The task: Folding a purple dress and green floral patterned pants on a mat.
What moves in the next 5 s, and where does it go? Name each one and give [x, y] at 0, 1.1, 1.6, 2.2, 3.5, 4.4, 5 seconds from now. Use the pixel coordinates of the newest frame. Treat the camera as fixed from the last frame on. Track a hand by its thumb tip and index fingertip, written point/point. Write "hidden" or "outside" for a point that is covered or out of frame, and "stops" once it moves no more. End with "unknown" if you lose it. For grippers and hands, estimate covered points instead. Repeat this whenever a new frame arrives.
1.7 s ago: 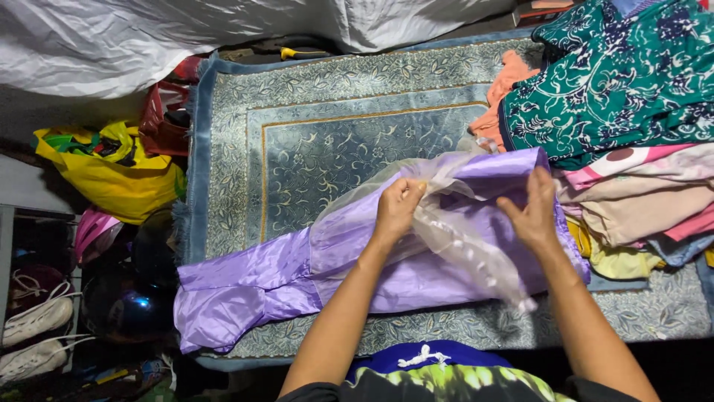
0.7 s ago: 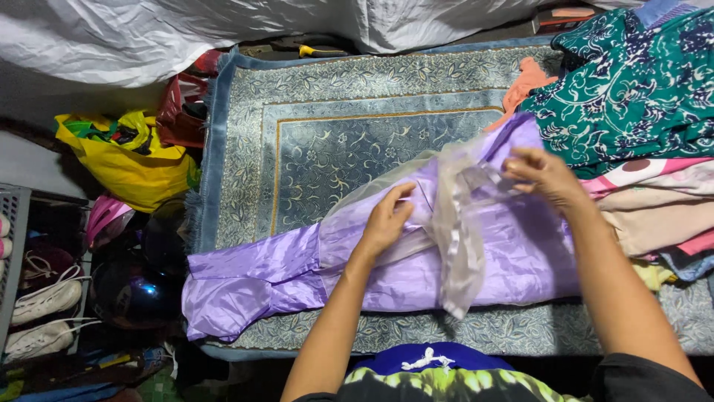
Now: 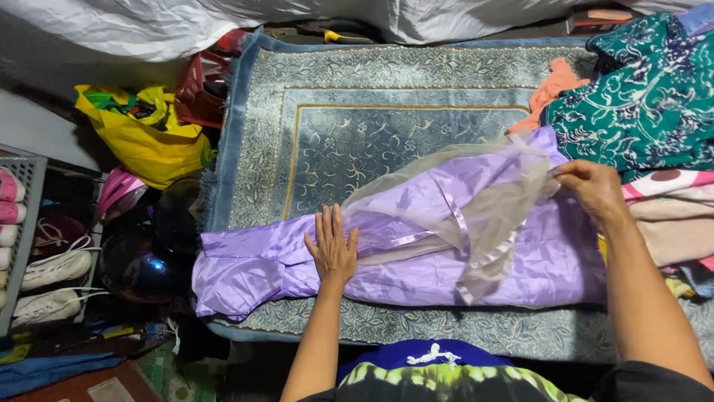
left hand: [355, 230]/[334, 207] [355, 228]/[335, 205] [358, 230]/[335, 207] [416, 249]/[418, 225] [409, 242]/[400, 243] [360, 239]/[334, 214] [362, 235]/[336, 213]
right hand: [552, 184]/[548, 178] [608, 179]/[601, 185] [598, 209]/[577, 205] [561, 234]/[558, 232] [618, 199]/[624, 200] [607, 184]/[615, 183] [584, 248]/[592, 245]

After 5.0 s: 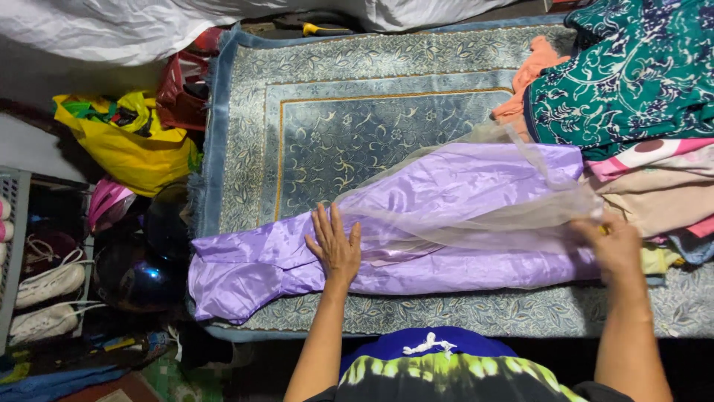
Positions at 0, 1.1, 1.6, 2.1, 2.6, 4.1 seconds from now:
right hand: [579, 224]/[587, 221] [575, 166]/[601, 150] [608, 202]/[609, 207] [586, 169]/[585, 168] [531, 161]/[530, 157] [585, 141]/[599, 126]

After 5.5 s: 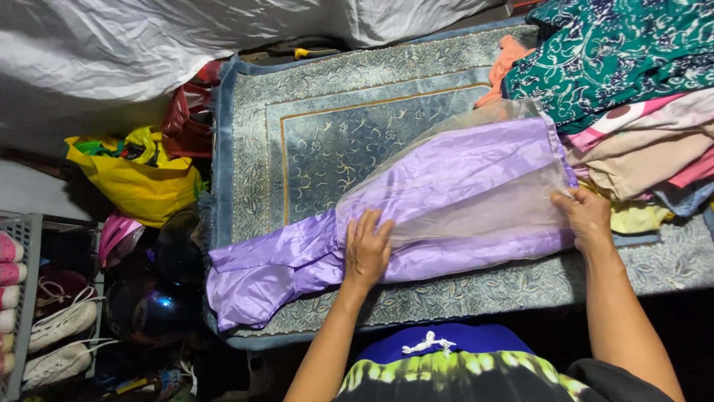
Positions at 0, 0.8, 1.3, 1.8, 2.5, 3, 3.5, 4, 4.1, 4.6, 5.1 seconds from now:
purple satin dress with sheer overlay: [404, 219] [424, 210] [432, 211] [436, 215] [422, 210] [403, 215] [407, 211] [403, 211] stops
left hand: [388, 243]/[391, 219] [509, 194]/[507, 195] [493, 173]/[495, 178] [552, 229]/[551, 222] [352, 258]/[340, 248] [289, 250]/[277, 238] [306, 265]/[287, 243] [282, 266]/[266, 255] [271, 275]/[253, 267] [269, 289]/[242, 293] [260, 279]/[257, 275]
right hand: [554, 196]/[560, 190] [600, 161]/[589, 152] [562, 147]/[569, 141] [585, 180]/[594, 185] [586, 150]/[596, 144] [423, 255]/[409, 231] [533, 177]/[527, 170] [390, 245]/[381, 229] [396, 240]/[390, 228] [373, 264]/[361, 230] [344, 266]/[336, 228]

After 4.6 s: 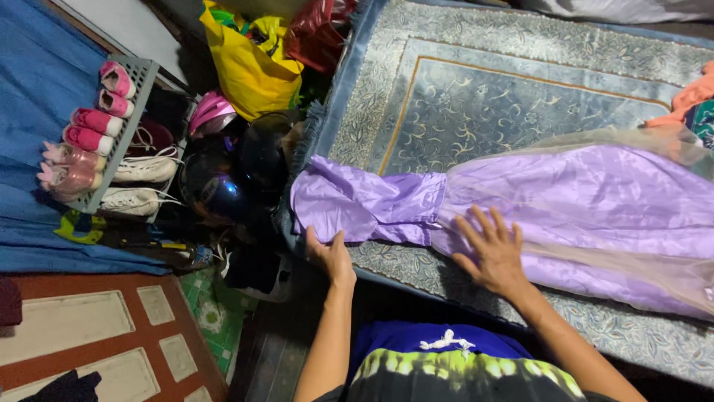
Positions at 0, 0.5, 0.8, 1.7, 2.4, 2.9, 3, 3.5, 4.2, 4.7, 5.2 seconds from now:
purple satin dress with sheer overlay: [508, 221] [508, 223] [506, 221] [571, 239] [578, 239] [567, 245] [562, 236] [569, 219] [558, 227] [533, 221] [538, 219]
left hand: [342, 232]/[315, 224] [337, 219]/[332, 214] [328, 231]/[325, 209] [477, 201]/[475, 174] [506, 218]/[492, 188] [472, 215]/[457, 198] [457, 198]/[439, 181] [453, 216]/[459, 213] [443, 209]/[429, 202] [428, 198]/[400, 172] [475, 228]/[465, 196]
right hand: [457, 257]/[461, 219] [427, 245]/[436, 205] [437, 224]/[460, 186] [666, 261]/[625, 244] [650, 260]/[660, 251] [613, 236]/[613, 234] [652, 204]/[647, 206] [631, 126]/[631, 133] [590, 193]/[630, 170] [649, 189]/[654, 180] [596, 213]/[590, 208]

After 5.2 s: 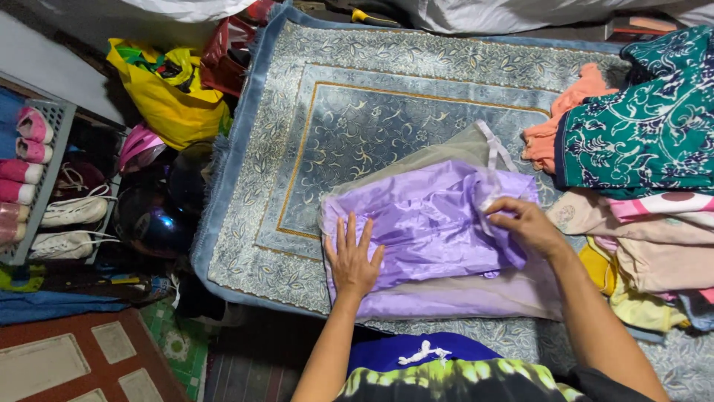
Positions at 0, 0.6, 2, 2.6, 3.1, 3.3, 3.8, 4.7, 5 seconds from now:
purple satin dress with sheer overlay: [441, 232] [443, 231] [446, 251] [447, 259] [446, 258] [447, 263] [446, 254] [489, 274] [483, 277]
left hand: [383, 249]/[369, 219] [380, 246]/[368, 220] [347, 273]/[348, 267] [402, 304]/[404, 253] [386, 295]/[391, 261] [389, 277]/[400, 265] [398, 298]/[412, 282] [425, 268]/[429, 255] [433, 258]/[425, 220]
right hand: [494, 218]/[490, 214] [515, 175]/[533, 143] [401, 266]/[404, 242] [445, 294]/[466, 266] [420, 309]/[437, 283] [392, 349]/[404, 305] [398, 347]/[381, 320] [563, 296]/[546, 290] [548, 287]/[580, 277]

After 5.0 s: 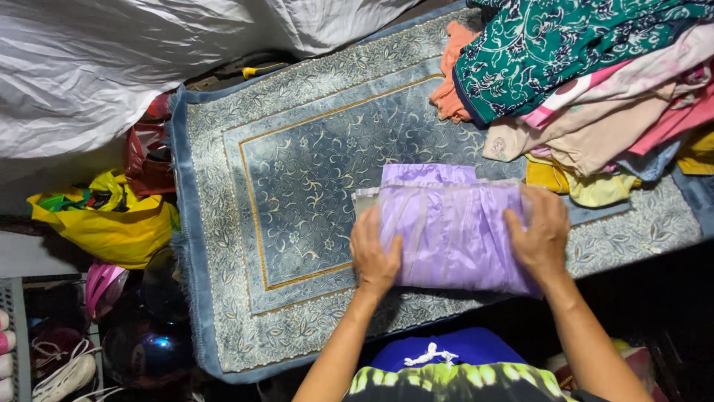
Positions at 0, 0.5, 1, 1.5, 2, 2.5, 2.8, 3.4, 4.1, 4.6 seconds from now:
purple satin dress with sheer overlay: [452, 232] [447, 232] [453, 234] [422, 255] [353, 98] [343, 80] stops
left hand: [403, 237]/[379, 208] [435, 249]/[434, 214] [387, 245]/[371, 233] [366, 288]/[364, 252] [303, 141]/[288, 116] [323, 133]/[282, 129] [366, 169]/[333, 150] [369, 251]/[351, 221] [429, 217]/[433, 207] [460, 186]/[460, 177]
right hand: [504, 213]/[524, 192] [449, 239]/[452, 206] [506, 244]/[538, 230] [471, 263]/[479, 249] [398, 104]/[400, 89] [404, 94]/[421, 69] [409, 154]/[426, 118] [436, 226]/[447, 197] [533, 167]/[546, 138] [559, 70]/[575, 30]

